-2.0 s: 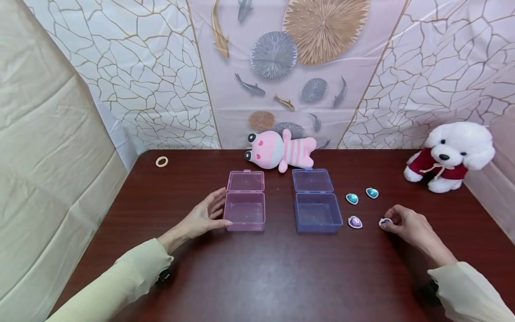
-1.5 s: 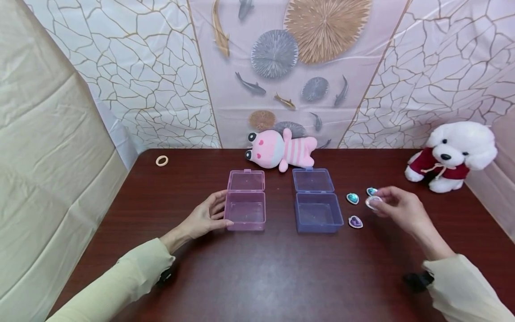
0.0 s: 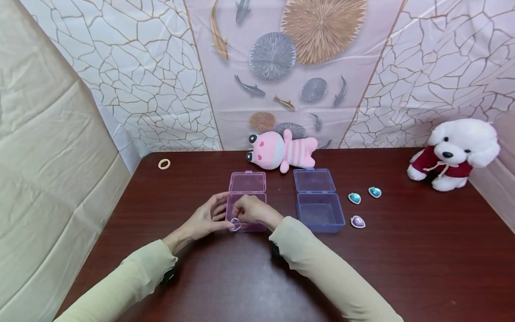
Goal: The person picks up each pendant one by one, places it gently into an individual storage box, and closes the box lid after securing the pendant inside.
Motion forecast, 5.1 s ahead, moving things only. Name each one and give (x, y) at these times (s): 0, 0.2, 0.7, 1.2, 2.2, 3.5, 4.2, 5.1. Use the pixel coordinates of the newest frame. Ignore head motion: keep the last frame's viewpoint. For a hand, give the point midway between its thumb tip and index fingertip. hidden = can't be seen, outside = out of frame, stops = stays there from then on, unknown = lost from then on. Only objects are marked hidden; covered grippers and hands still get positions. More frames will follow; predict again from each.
purple heart pendant: (358, 222) (358, 222) (358, 222) (358, 222) (358, 222) (263, 196) (235, 204) (236, 210)
right hand: (244, 219) (245, 219) (244, 219) (275, 193) (359, 220) (270, 192) (243, 202) (243, 205)

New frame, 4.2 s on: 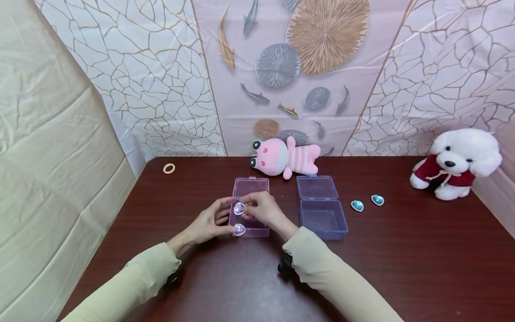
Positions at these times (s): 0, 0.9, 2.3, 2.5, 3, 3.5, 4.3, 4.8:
left hand: (241, 213) (242, 214) (235, 206) (239, 195) (307, 215) (311, 214) stops
right hand: (246, 206) (247, 210) (296, 189) (329, 183) (369, 192) (364, 202) (362, 204) (360, 206)

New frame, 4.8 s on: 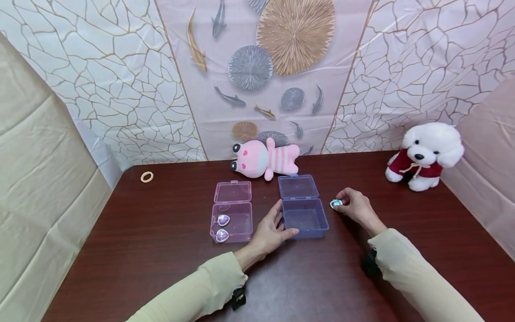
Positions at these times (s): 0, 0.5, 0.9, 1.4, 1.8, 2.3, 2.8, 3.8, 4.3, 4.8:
teal heart pendant: (336, 204) (328, 191) (299, 212) (290, 226) (290, 227) (291, 229) stops
teal heart pendant: (356, 195) (356, 195) (356, 195) (356, 195) (356, 195) (356, 195) (356, 195) (356, 195) (347, 191) (312, 190)
right hand: (339, 203) (332, 192) (304, 209) (298, 223) (298, 225) (298, 224) (320, 191) (361, 194) (351, 189) (316, 187)

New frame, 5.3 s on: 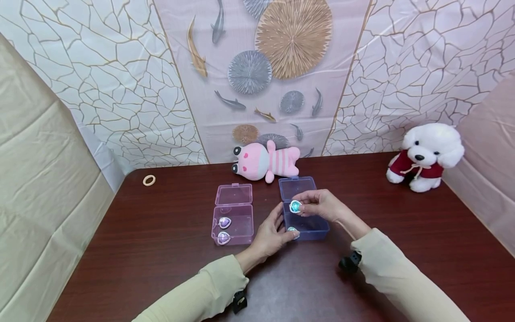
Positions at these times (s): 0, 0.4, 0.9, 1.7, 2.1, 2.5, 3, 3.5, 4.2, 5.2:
teal heart pendant: (295, 207) (291, 216) (290, 220) (290, 218) (289, 213) stops
right hand: (301, 205) (298, 213) (296, 216) (300, 215) (309, 196) (321, 181) (321, 178) (329, 197) (329, 206) (331, 201)

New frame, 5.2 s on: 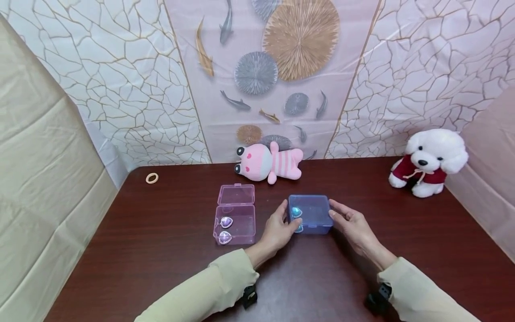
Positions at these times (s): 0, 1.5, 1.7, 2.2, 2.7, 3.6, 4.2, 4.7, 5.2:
left hand: (298, 208) (228, 220) (229, 218) (229, 217) (225, 210) stops
right hand: (333, 204) (256, 187) (256, 190) (259, 204) (259, 206) stops

